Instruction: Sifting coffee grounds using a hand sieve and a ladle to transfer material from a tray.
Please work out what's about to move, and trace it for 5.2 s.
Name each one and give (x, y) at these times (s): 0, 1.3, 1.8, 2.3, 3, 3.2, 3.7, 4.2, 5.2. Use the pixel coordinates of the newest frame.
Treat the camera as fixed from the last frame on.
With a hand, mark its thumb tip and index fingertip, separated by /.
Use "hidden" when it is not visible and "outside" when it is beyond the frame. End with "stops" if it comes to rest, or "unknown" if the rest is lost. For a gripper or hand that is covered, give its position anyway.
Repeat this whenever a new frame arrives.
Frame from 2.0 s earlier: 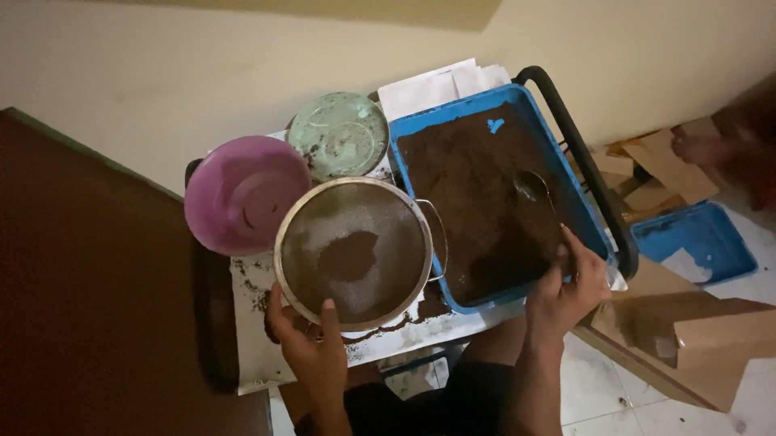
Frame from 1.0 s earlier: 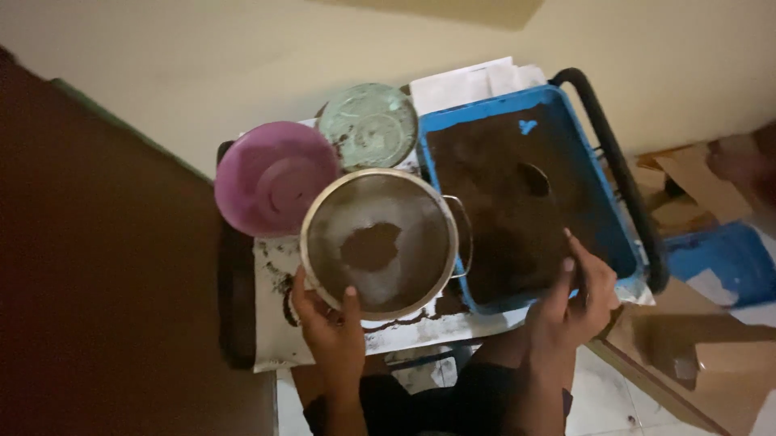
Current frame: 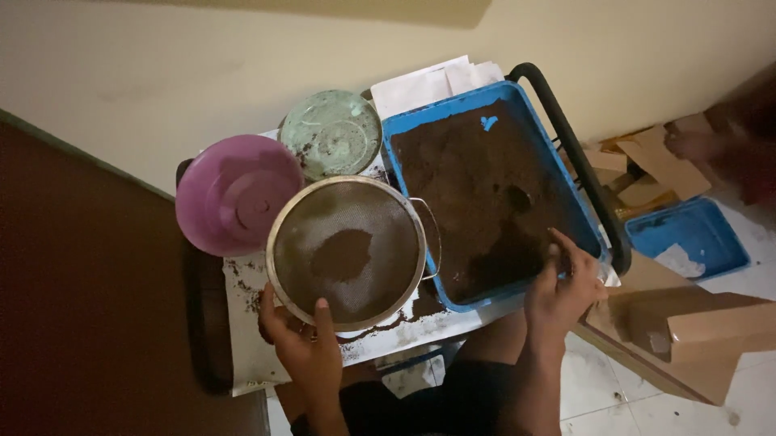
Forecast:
metal ladle with dark handle: (540, 217) (550, 210) (544, 213) (506, 209) (525, 215) (533, 215) (489, 210) (529, 212) (517, 205)
right hand: (550, 250)/(552, 233) (563, 251)/(563, 231) (560, 251)/(561, 236) (518, 264)/(522, 249) (540, 244)/(545, 231) (550, 248)/(550, 232) (518, 264)/(516, 251) (546, 251)/(545, 228) (533, 259)/(534, 239)

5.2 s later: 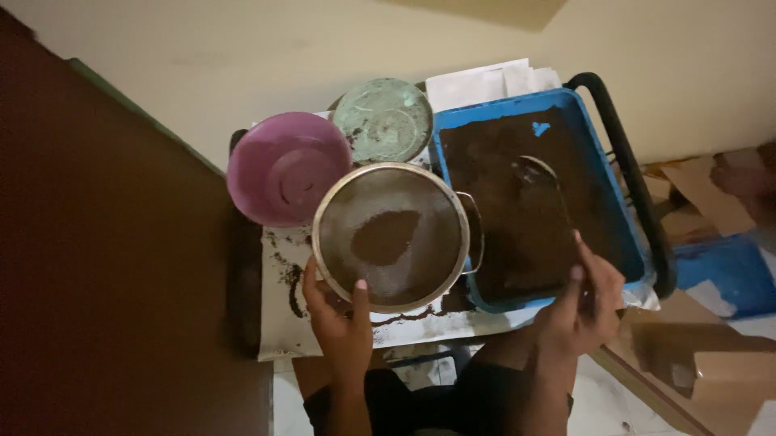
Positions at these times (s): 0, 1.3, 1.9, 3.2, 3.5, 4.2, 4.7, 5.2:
metal ladle with dark handle: (565, 208) (568, 215) (582, 224) (551, 225) (572, 217) (579, 228) (544, 221) (605, 226)
right hand: (576, 265)/(580, 243) (575, 277)/(581, 261) (598, 264)/(604, 249) (569, 294)/(570, 278) (589, 258)/(588, 241) (598, 260)/(600, 246) (574, 281)/(575, 267) (616, 264)/(616, 243)

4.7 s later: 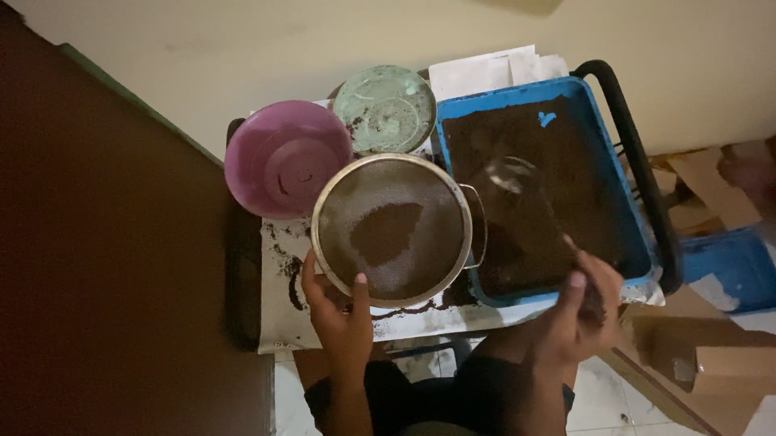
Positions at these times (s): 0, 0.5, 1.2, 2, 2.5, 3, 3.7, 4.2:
metal ladle with dark handle: (548, 214) (611, 221) (579, 218) (606, 218) (593, 223) (574, 215) (605, 217) (579, 222)
right hand: (578, 277)/(579, 262) (621, 260)/(622, 238) (596, 256)/(599, 240) (619, 257)/(622, 241) (602, 255)/(608, 240) (595, 266)/(596, 248) (613, 259)/(615, 236) (594, 250)/(597, 237)

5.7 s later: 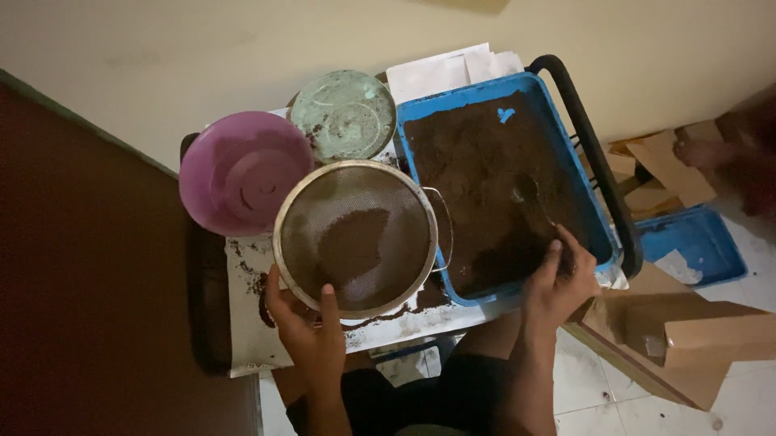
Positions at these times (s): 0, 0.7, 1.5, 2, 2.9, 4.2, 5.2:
metal ladle with dark handle: (547, 216) (514, 224) (565, 212) (552, 215) (548, 211) (553, 216) (568, 216)
right hand: (556, 245)/(559, 228) (549, 269)/(553, 251) (571, 249)/(578, 230) (563, 246)/(567, 231) (567, 259)/(569, 243) (567, 248)/(573, 235) (576, 249)/(582, 234)

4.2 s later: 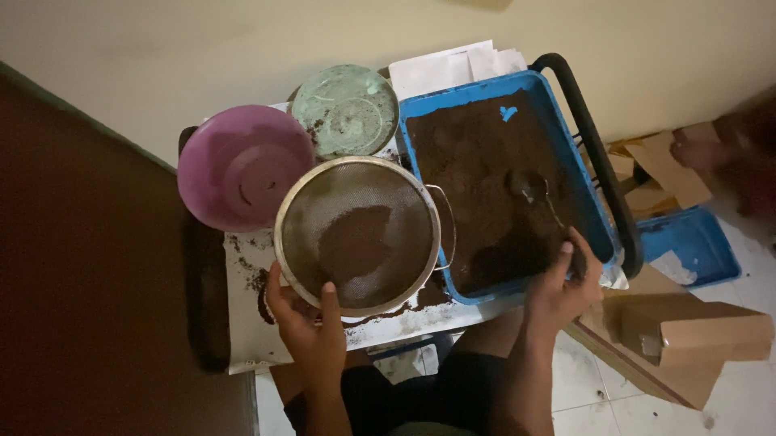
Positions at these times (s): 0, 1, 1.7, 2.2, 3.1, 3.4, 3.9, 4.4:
metal ladle with dark handle: (554, 213) (569, 214) (551, 216) (493, 222) (547, 216) (545, 218) (531, 216) (544, 213)
right hand: (567, 246)/(574, 233) (577, 247)/(583, 232) (567, 246)/(571, 233) (526, 273)/(529, 254) (559, 244)/(564, 232) (563, 245)/(565, 233) (559, 261)/(565, 247) (570, 258)/(575, 242)

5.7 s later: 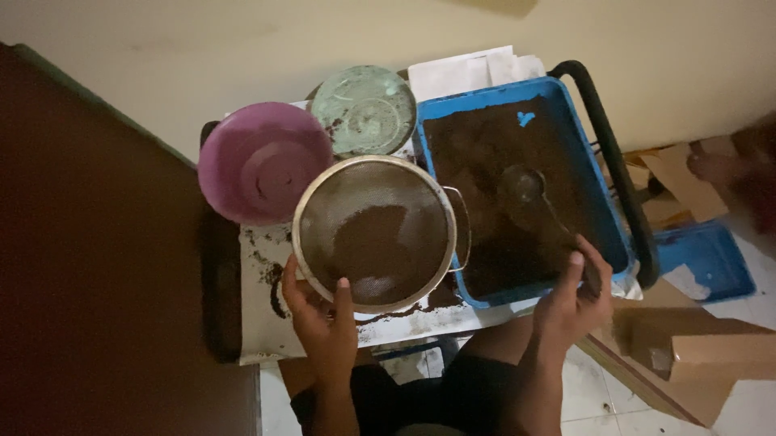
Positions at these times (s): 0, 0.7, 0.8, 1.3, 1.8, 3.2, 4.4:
metal ladle with dark handle: (557, 218) (568, 214) (573, 216) (554, 210) (543, 213) (537, 222) (610, 217)
left hand: (343, 287)/(295, 257) (346, 288)/(298, 257) (346, 285)/(297, 256) (345, 285)/(297, 256) (344, 287)/(297, 257) (346, 283)/(298, 257) (356, 340)/(366, 326)
right hand: (576, 255)/(580, 242) (587, 261)/(590, 242) (585, 255)/(590, 239) (559, 255)/(564, 227) (558, 246)/(561, 233) (555, 249)/(556, 236) (631, 269)/(636, 255)

